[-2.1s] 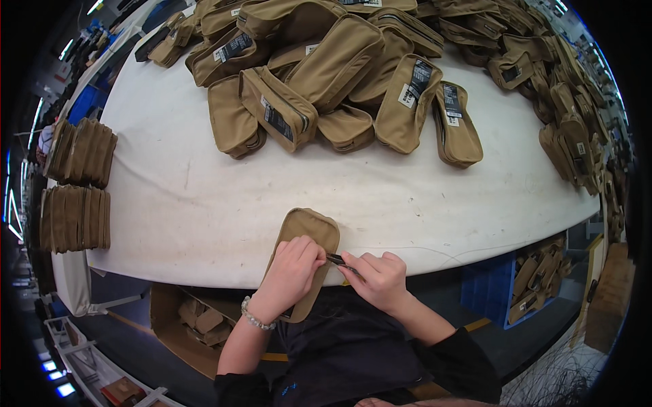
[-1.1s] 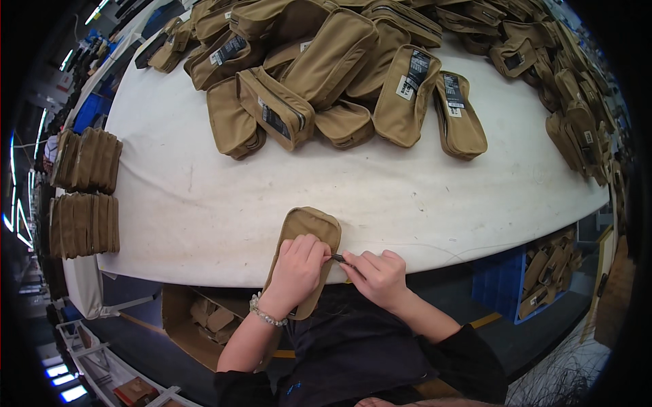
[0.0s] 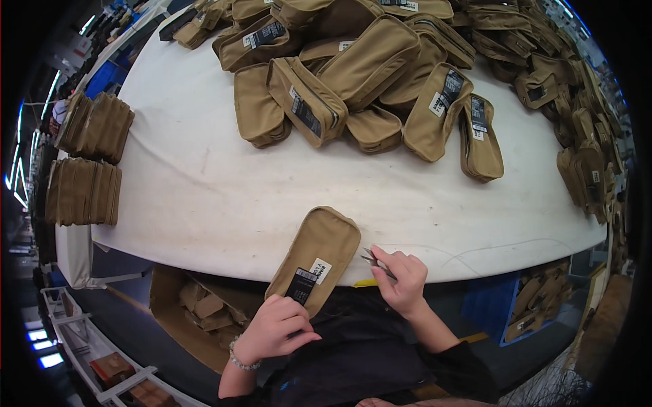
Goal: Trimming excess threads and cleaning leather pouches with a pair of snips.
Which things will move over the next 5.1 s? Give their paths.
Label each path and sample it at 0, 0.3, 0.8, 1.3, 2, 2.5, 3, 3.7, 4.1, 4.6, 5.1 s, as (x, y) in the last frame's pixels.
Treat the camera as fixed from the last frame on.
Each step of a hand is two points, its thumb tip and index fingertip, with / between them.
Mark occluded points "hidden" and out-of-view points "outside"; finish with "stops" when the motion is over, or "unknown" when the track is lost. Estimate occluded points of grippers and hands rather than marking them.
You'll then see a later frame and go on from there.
tan zippered pouch: (315, 263) (315, 263) (318, 262) (299, 248) (295, 237) (304, 233) (310, 241) (288, 255) (286, 256) (288, 256) (297, 256)
metal thread snips: (380, 265) (367, 269) (369, 269) (385, 260) (362, 264) (364, 271) (362, 278) (384, 251) (377, 251) (356, 279) (354, 288)
left hand: (318, 338)/(308, 332) (304, 328)/(290, 326) (313, 321)/(298, 312) (289, 296)/(295, 284) (319, 277)/(330, 270) (319, 265)/(326, 276) (327, 275)/(331, 280) (284, 286)/(290, 287) (279, 290)/(272, 304) (223, 336)/(240, 318) (263, 274)/(253, 271)
right hand: (370, 267)/(374, 250) (362, 271)/(365, 255) (364, 271)/(364, 261) (372, 265)/(371, 244) (343, 260)/(338, 252) (347, 270)/(348, 259) (358, 283)/(355, 265) (374, 256)/(375, 239) (367, 257)/(371, 240) (337, 283)/(344, 266) (364, 264)/(349, 262)

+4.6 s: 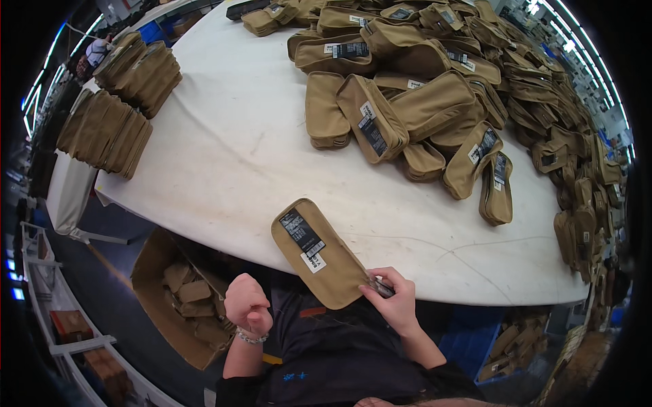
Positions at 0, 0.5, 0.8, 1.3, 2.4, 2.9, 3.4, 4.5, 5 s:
tan zippered pouch: (320, 254) (336, 254) (349, 236) (354, 230) (350, 229) stops
metal thread snips: (379, 287) (382, 293) (401, 260) (407, 253) (379, 258) (380, 264) (383, 265) (370, 258) (361, 259)
left hand: (256, 317)/(265, 305) (297, 266)/(295, 259) (307, 261)/(316, 260) (346, 253)/(346, 245) (344, 255)/(348, 251) (343, 255)/(347, 251) (342, 247)/(346, 236) (342, 239)/(338, 236) (345, 238)/(340, 236)
right hand: (361, 289)/(370, 274) (392, 273)/(385, 267) (398, 257)/(400, 237) (397, 256)/(407, 244) (370, 260)/(384, 258) (368, 266)/(380, 263) (373, 268)/(386, 262) (361, 259)/(374, 258) (353, 258)/(367, 258)

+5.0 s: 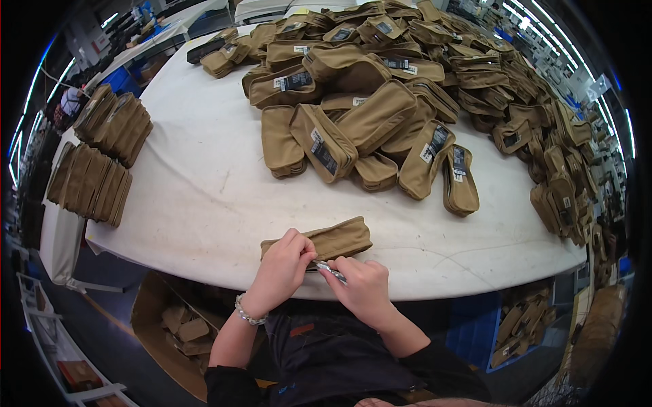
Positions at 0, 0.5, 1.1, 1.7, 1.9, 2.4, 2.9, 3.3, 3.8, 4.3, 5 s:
tan zippered pouch: (317, 244) (319, 247) (318, 247) (315, 252) (314, 252) (315, 260) (313, 273) (319, 270) stops
metal thread snips: (331, 272) (340, 273) (333, 269) (334, 274) (358, 252) (363, 240) (354, 260) (342, 248) (345, 240) stops
left hand: (312, 255)/(307, 254) (311, 261)/(312, 252) (314, 259)/(310, 255) (306, 244)/(302, 242) (305, 236)/(301, 235) (299, 238)/(297, 239) (301, 247)/(299, 245) (318, 233)/(316, 230) (323, 228)/(319, 225) (325, 227)/(321, 226) (328, 227)/(324, 224)
right hand: (324, 272)/(336, 270) (334, 275)/(344, 271) (326, 271)/(341, 268) (327, 275)/(339, 268) (347, 258)/(354, 241) (348, 248)/(362, 254) (344, 272)/(345, 260) (339, 255)/(336, 242) (342, 248)/(340, 235) (339, 249)/(344, 237) (342, 247)/(335, 235)

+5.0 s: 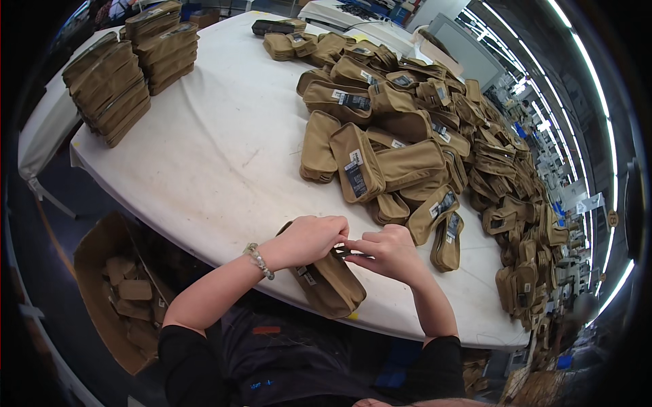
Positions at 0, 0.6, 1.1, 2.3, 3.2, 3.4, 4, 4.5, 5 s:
tan zippered pouch: (322, 273) (324, 272) (326, 271) (325, 272) (323, 259) stops
metal thread snips: (354, 252) (356, 253) (354, 251) (368, 261) (338, 298) (334, 290) (322, 268) (323, 267) (359, 232)
left hand: (343, 238)/(338, 235) (346, 238)/(341, 233) (349, 237)/(344, 233) (345, 236)/(342, 233) (307, 261)/(307, 259) (306, 262)/(305, 260) (302, 269)/(301, 267) (296, 273)/(296, 272) (291, 330)/(289, 324)
right hand: (349, 261)/(348, 248) (352, 259)/(355, 249) (350, 257)/(352, 246) (362, 268)/(361, 257) (335, 302)/(336, 288) (330, 296)/(334, 280) (320, 281)/(319, 270) (322, 281)/(318, 273) (356, 237)/(345, 231)

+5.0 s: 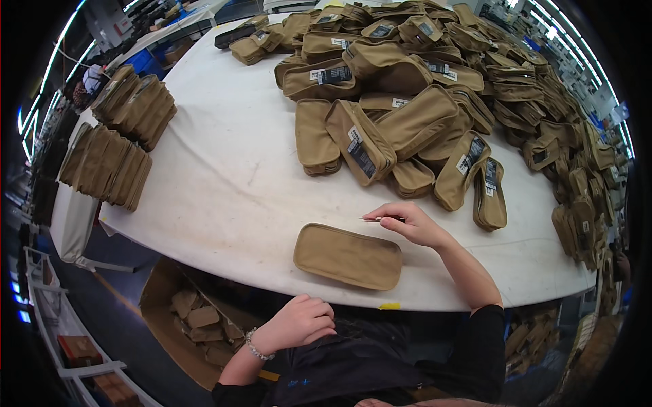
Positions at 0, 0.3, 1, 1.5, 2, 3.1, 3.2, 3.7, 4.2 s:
metal thread snips: (381, 220) (401, 247) (385, 278) (369, 278) (357, 276) stops
left hand: (333, 334)/(330, 329) (330, 315)/(327, 310) (331, 285)/(338, 283) (329, 283)/(337, 280) (329, 285)/(337, 282) (328, 289)/(337, 286) stops
right hand: (379, 226)/(367, 222) (397, 258)/(388, 242) (383, 286)/(372, 267) (372, 281)/(360, 272) (363, 283)/(353, 274) stops

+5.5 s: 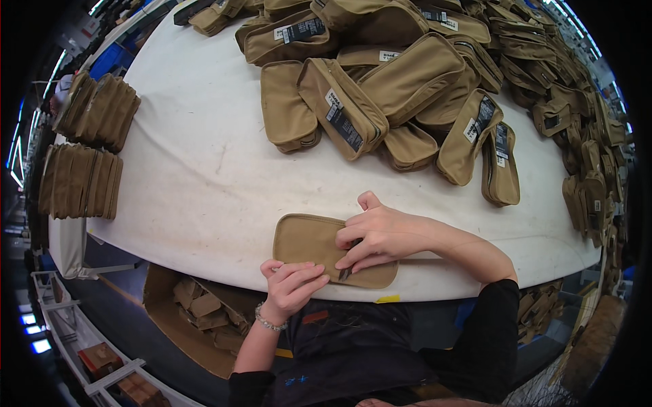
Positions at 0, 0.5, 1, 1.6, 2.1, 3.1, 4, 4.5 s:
tan zippered pouch: (334, 251) (335, 251) (334, 250) (335, 250) (336, 247) (336, 248) (331, 266) (336, 251)
metal thread snips: (347, 267) (345, 269) (345, 269) (354, 269) (348, 266) (364, 267) (404, 269) (404, 256)
left hand: (318, 279)/(326, 278) (318, 280)/(326, 278) (319, 279)/(325, 277) (318, 278)/(325, 276) (319, 279)/(325, 276) (320, 279)/(325, 275) (321, 254)/(318, 249) (329, 238)/(335, 234)
right hand: (357, 276)/(351, 270) (355, 277)/(352, 269) (354, 277)/(354, 267) (361, 279)/(361, 272) (356, 275)/(348, 267) (370, 280)/(368, 270) (378, 289)/(375, 274) (376, 265)/(379, 268)

